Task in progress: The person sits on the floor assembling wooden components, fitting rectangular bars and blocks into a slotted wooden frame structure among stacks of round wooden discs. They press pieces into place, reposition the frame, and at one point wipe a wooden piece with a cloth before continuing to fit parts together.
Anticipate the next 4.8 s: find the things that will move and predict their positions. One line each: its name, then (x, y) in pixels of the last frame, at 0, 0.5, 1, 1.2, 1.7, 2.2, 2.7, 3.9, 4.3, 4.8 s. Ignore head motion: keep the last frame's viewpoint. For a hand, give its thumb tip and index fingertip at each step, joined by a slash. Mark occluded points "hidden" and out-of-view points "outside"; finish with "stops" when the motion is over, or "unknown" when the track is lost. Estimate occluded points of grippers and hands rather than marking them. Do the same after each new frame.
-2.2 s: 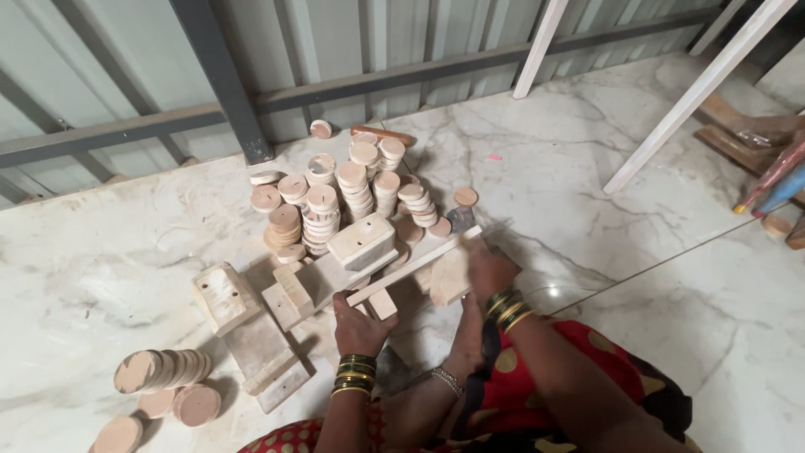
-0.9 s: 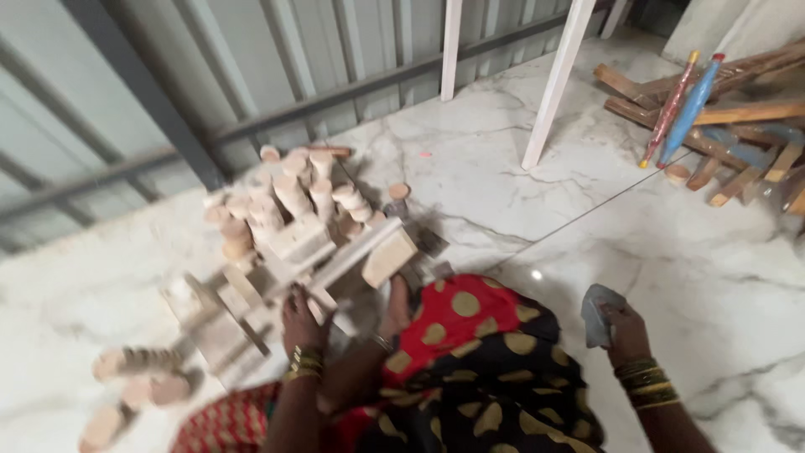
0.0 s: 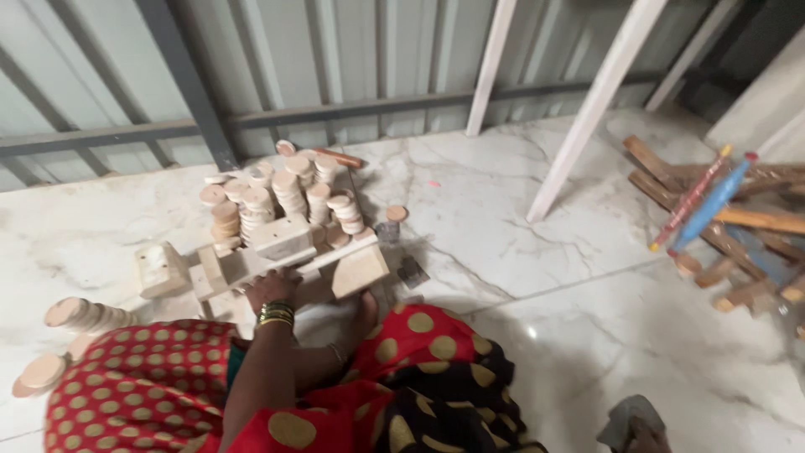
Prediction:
wooden plank with attached blocks: (330, 262) (325, 260) (323, 260) (330, 276) (330, 298) (323, 297) (323, 297) (323, 297) (314, 294) (324, 287)
grey sandpaper piece: (631, 422) outside (499, 350) (410, 327) (408, 300) (343, 310) (333, 328) (343, 356) (372, 274) (383, 257)
left hand: (306, 276)/(289, 266) (316, 276)/(301, 267) (322, 278)/(310, 283) (320, 302)/(311, 296) (333, 338)/(323, 323) (335, 333)/(336, 321) (326, 338)/(322, 322) (336, 364)/(327, 328) (311, 332)/(269, 306) (312, 326)/(273, 298)
right hand: (634, 400)/(634, 391) (625, 430)/(625, 415) (508, 346)/(503, 330) (407, 334)/(412, 309) (408, 286)/(406, 283) (351, 307)/(347, 302) (351, 321)/(347, 313) (358, 341)/(346, 337) (366, 283)/(370, 272) (374, 273)/(374, 263)

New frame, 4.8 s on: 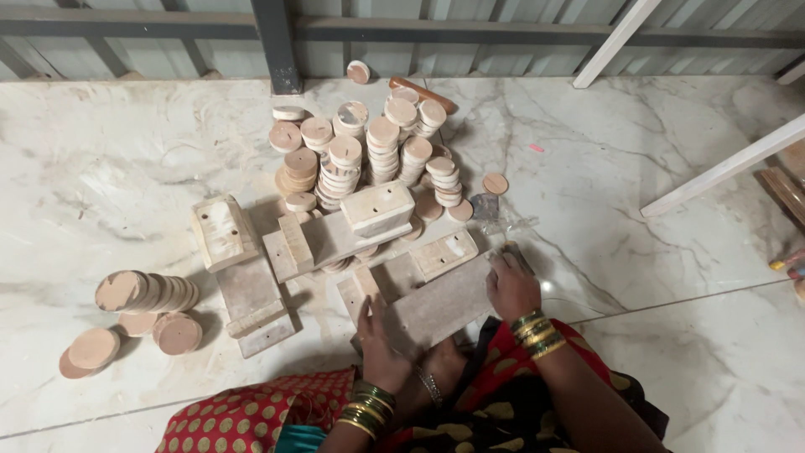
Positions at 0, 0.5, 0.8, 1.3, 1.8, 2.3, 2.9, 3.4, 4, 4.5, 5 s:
grey sandpaper piece: (501, 258) (441, 287) (406, 304) hidden hidden hidden (405, 312) (402, 303) (390, 307) (430, 302) (467, 298)
left hand: (418, 338)/(369, 296) (367, 308)/(377, 322) (367, 303)/(380, 317) (373, 300)/(384, 306) (367, 300)/(379, 311) (367, 302)/(380, 314) (367, 300)/(379, 313) (365, 304)/(372, 300) (358, 299)/(383, 297) (380, 301)/(377, 291) (378, 308)/(381, 298)
right hand: (488, 276)/(486, 262) (451, 281)/(447, 274) (419, 311)/(417, 304) (424, 301)/(424, 294) (430, 293)/(430, 289) (450, 292)/(450, 286) (414, 320)/(409, 310) (415, 320)/(401, 302) (400, 325)/(387, 306) (454, 300)/(451, 286) (465, 317)/(463, 299)

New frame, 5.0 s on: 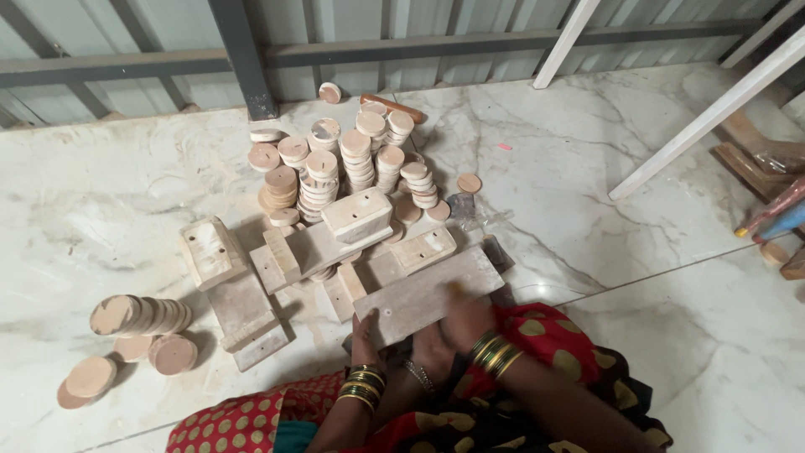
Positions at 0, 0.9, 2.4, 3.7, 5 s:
grey sandpaper piece: (453, 289) hidden (393, 305) hidden (478, 269)
left hand: (367, 307)/(370, 299) (351, 306)/(384, 305) stops
right hand: (453, 308)/(449, 291) (468, 271)/(468, 258) (404, 324)/(391, 305) (452, 268)/(443, 254) (474, 291)/(463, 273)

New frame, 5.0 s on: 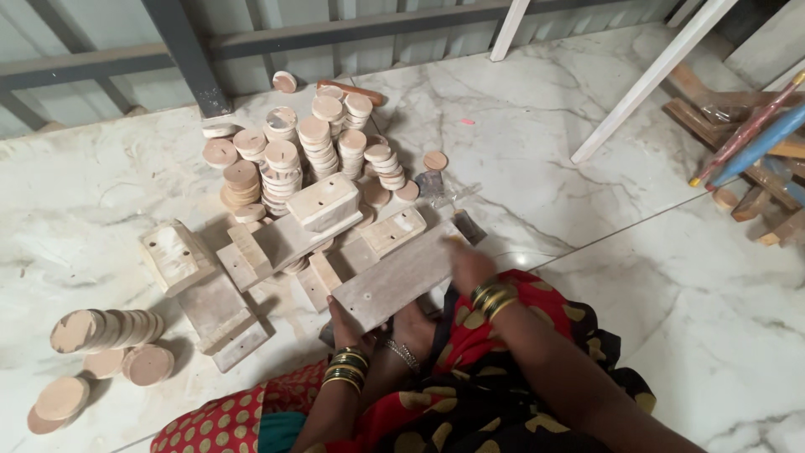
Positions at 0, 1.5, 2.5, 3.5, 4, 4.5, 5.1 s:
grey sandpaper piece: (450, 240) (420, 267) (461, 227) (409, 254) (357, 302) (391, 273) (440, 245)
right hand: (448, 261)/(436, 246) (425, 286)/(412, 268) (453, 242)/(443, 225) (409, 273)/(404, 260) (355, 314)/(339, 297) (403, 292)/(388, 274) (438, 266)/(429, 243)

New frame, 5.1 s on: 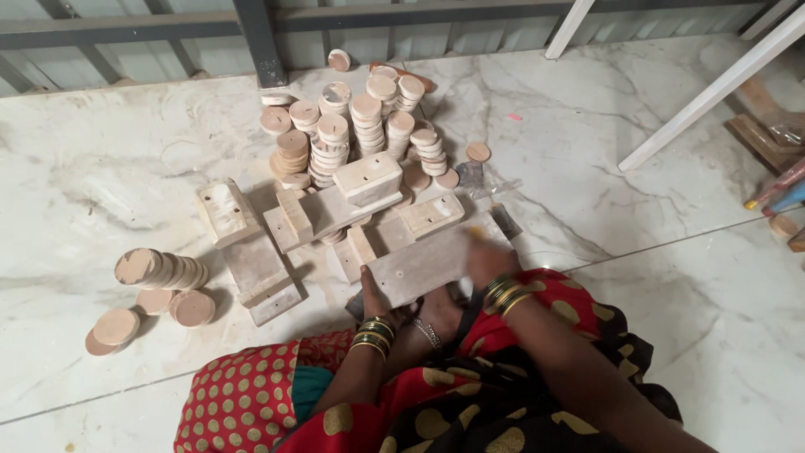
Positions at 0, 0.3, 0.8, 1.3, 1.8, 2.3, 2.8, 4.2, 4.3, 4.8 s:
grey sandpaper piece: (474, 234) (440, 252) (429, 259) (461, 241) (520, 225) (513, 213) (503, 214) (513, 244) (513, 245) (447, 233)
wooden plank with attached blocks: (331, 208) (331, 208) (331, 208) (331, 208) (331, 208) (332, 208) (344, 212) (415, 258) (417, 259) (425, 261)
left hand: (359, 263)/(396, 263) (359, 263)/(396, 262) (359, 264)/(394, 262) (360, 262)/(395, 260) (345, 249)/(369, 260) (266, 222)/(271, 224) (288, 225)/(301, 229) (359, 285)/(331, 277) (360, 277)/(329, 272) (387, 269)/(368, 272)
right hand: (470, 254)/(463, 231) (448, 268)/(435, 246) (434, 282)/(421, 257) (457, 265)/(453, 246) (511, 219)/(518, 219) (512, 205)/(507, 211) (511, 210)/(504, 217) (518, 232)/(514, 226) (517, 234)/(517, 229) (463, 245)/(448, 227)

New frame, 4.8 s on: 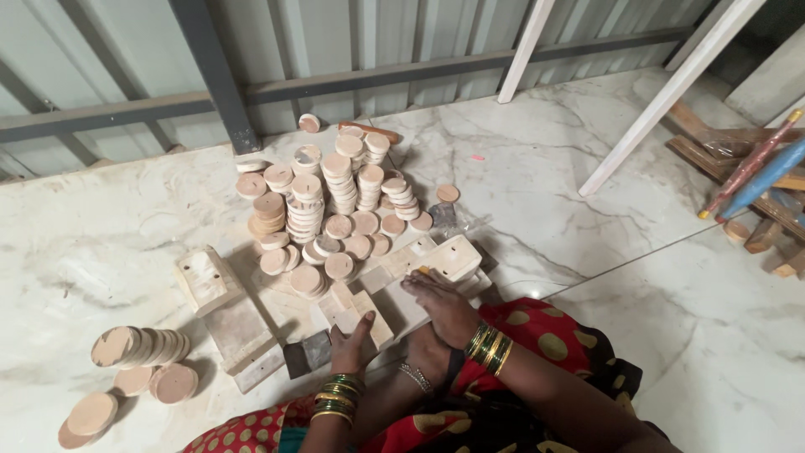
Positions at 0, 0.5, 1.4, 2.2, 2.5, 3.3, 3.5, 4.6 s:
grey sandpaper piece: (421, 273) (429, 262) (450, 245) (465, 253) (477, 254) (441, 249) (450, 248) (460, 248)
left hand: (368, 314)/(351, 319) (370, 316)/(353, 322) (372, 315)/(355, 319) (372, 312)/(355, 320) (366, 311)/(350, 312) (375, 314)/(351, 319) (374, 314)/(354, 316) (408, 348)/(352, 300)
right hand: (437, 283)/(421, 267) (451, 273)/(426, 258) (453, 265)/(430, 247) (472, 273)/(455, 260) (489, 268)/(479, 246) (452, 264)/(428, 249) (456, 263)/(436, 249) (459, 265)/(442, 249)

